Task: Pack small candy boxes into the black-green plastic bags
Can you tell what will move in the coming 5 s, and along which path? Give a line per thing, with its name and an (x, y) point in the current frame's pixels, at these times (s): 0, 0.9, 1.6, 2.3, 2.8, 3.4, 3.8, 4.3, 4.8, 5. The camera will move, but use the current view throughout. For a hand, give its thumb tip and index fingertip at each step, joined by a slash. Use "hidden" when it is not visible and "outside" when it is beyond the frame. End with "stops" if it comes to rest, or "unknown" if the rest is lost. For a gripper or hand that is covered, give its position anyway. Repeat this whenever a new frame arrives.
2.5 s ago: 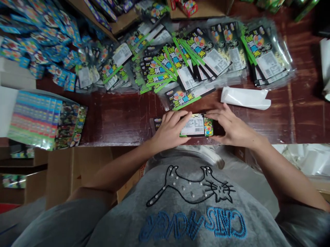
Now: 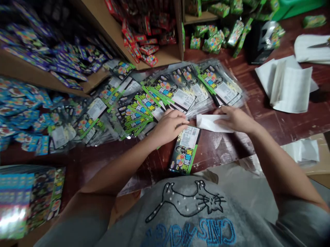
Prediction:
black-green plastic bag: (185, 150) (187, 149) (187, 149) (182, 153) (163, 170) (144, 148) (158, 157) (159, 175) (154, 177) (148, 181)
left hand: (187, 124)/(189, 123) (212, 109)/(209, 112) (216, 106)/(210, 111) (182, 132)/(186, 131) (168, 143)/(172, 142) (131, 144)/(123, 125) (159, 173)/(150, 157) (169, 181)/(156, 148) (150, 156)/(154, 154) (151, 155)/(152, 147)
right hand: (214, 122)/(214, 116) (232, 111)/(231, 107) (249, 108)/(236, 105) (231, 124)/(233, 119) (172, 149)/(167, 118) (192, 148)/(204, 120) (180, 145)/(195, 124) (172, 158)/(174, 123) (174, 156)/(178, 135) (168, 159)/(176, 130)

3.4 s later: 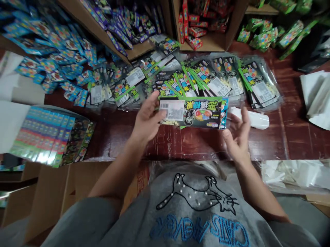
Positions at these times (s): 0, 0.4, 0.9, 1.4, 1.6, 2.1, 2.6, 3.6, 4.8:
black-green plastic bag: (193, 113) (195, 129) (192, 144) (187, 145) (184, 146) (180, 149) (181, 154) outside hidden
left hand: (169, 112)/(163, 94) (182, 147)/(175, 132) (189, 158)/(186, 124) (181, 129)/(182, 129) (182, 128)/(183, 122) (183, 130)/(183, 131) (186, 137)/(186, 135) outside (82, 98)/(83, 93)
right hand: (226, 130)/(246, 106) (214, 126)/(235, 108) (201, 136)/(213, 103) (199, 137)/(212, 116) (197, 136)/(215, 110) (193, 130)/(206, 105) (192, 139)/(196, 136) (140, 137)/(122, 129) (205, 87)/(211, 86)

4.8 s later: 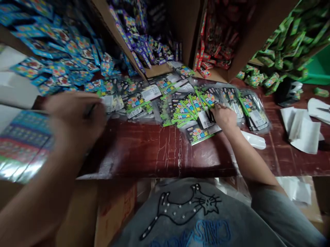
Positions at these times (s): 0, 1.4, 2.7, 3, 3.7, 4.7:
black-green plastic bag: (212, 104) (166, 148) (160, 142) stops
blue candy box: hidden hidden (109, 85) (176, 130) (201, 152) (195, 150)
purple candy box: hidden hidden (166, 64) (212, 143) (225, 157) (221, 146)
left hand: (113, 112)/(114, 107) (170, 141)/(171, 141) (117, 90)/(115, 74) (175, 131)/(180, 117) (207, 164)/(213, 146) (209, 70)/(206, 62)
right hand: (215, 109)/(218, 109) (174, 135)/(176, 130) (160, 77)/(159, 46) (211, 153)/(213, 129) (221, 163)/(227, 150) (267, 80)/(268, 73)

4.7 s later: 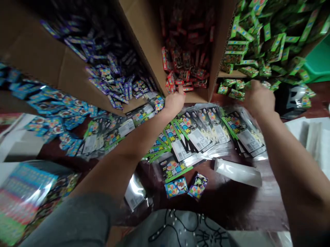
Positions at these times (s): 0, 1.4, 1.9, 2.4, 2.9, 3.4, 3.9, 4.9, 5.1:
black-green plastic bag: (134, 189) (134, 189) (134, 189) (126, 183) (126, 176) (155, 200) (163, 201) (168, 197) (170, 197)
blue candy box: (176, 187) hidden (186, 188) (187, 194) (184, 194) (183, 202) hidden hidden hidden
purple candy box: (198, 185) (198, 185) (200, 184) (197, 196) (196, 197) (194, 208) (188, 212) hidden hidden
red candy box: (178, 90) (217, 200) (212, 199) hidden hidden hidden hidden (196, 203) (194, 206)
green candy box: (253, 86) (229, 219) (225, 217) (221, 213) (214, 215) (214, 215) (214, 215) hidden hidden
left hand: (183, 96)/(179, 88) (187, 207)/(202, 175) (186, 201)/(188, 181) (157, 220)/(167, 187) (121, 197)/(139, 185) (165, 213)/(164, 186) (172, 220)/(174, 188) (179, 216)/(179, 185) (180, 215)/(179, 184)
right hand: (250, 94)/(252, 85) (216, 218)/(216, 185) (203, 213)/(202, 182) (191, 221)/(185, 180) (190, 208)/(183, 186) (186, 216)/(178, 195) (195, 221)/(186, 192) (197, 222)/(190, 194) (194, 226)/(187, 193)

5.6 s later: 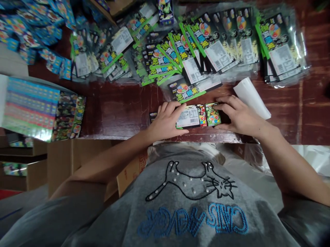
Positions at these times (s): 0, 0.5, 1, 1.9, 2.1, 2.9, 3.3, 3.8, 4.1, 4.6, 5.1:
white sticker sheet: (252, 98) (252, 98) (252, 98) (252, 98) (252, 98) (252, 98) (252, 98) (259, 93) (269, 86) (287, 89) (265, 100)
black-green plastic bag: (176, 117) (179, 117) (187, 106) (192, 115) (189, 113) (192, 114) (200, 115) (205, 116) (209, 114) stops
green candy box: (213, 114) (209, 114) (214, 92) hidden hidden hidden hidden hidden hidden hidden hidden
left hand: (186, 132)/(187, 106) (188, 130)/(192, 104) (198, 120)/(195, 88) (192, 113)/(194, 94) (189, 111)/(187, 94) (187, 94)/(186, 86) (203, 96)/(199, 97) (208, 98)/(206, 98) (241, 75)/(252, 68) (264, 83)/(247, 89) (275, 81)/(249, 72)
right hand: (215, 126)/(212, 109) (211, 127)/(206, 106) (218, 111)/(211, 91) (200, 104)/(197, 96) (205, 106)/(211, 88) (207, 104)/(207, 102) (214, 97)/(216, 101) (246, 104)/(256, 93) (270, 98)/(271, 97) (308, 83)/(308, 78) (267, 96)/(267, 89)

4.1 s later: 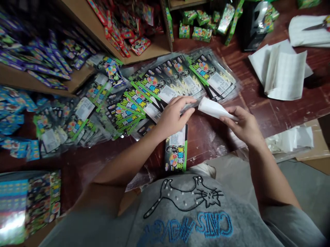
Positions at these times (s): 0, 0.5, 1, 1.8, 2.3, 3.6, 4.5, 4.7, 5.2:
white sticker sheet: (217, 110) (227, 112) (213, 129) (208, 128) (207, 124) (199, 135) stops
black-green plastic bag: (176, 148) (176, 148) (176, 148) (176, 148) (176, 148) (169, 163) (145, 142) (165, 148) (160, 177)
left hand: (192, 111)/(196, 104) (209, 114)/(201, 119) (209, 119)/(196, 107) (206, 114)/(202, 114) (203, 113)/(199, 115) (163, 144)/(165, 143) (118, 162)/(102, 141) (152, 180)/(144, 159) (152, 175)/(146, 162)
right hand: (221, 119)/(223, 115) (239, 104)/(239, 96) (215, 123)/(215, 114) (214, 118)/(213, 121) (218, 108)/(216, 107) (168, 149)/(154, 126) (175, 156)/(183, 123) (171, 153)/(184, 123) (162, 168)/(155, 143)

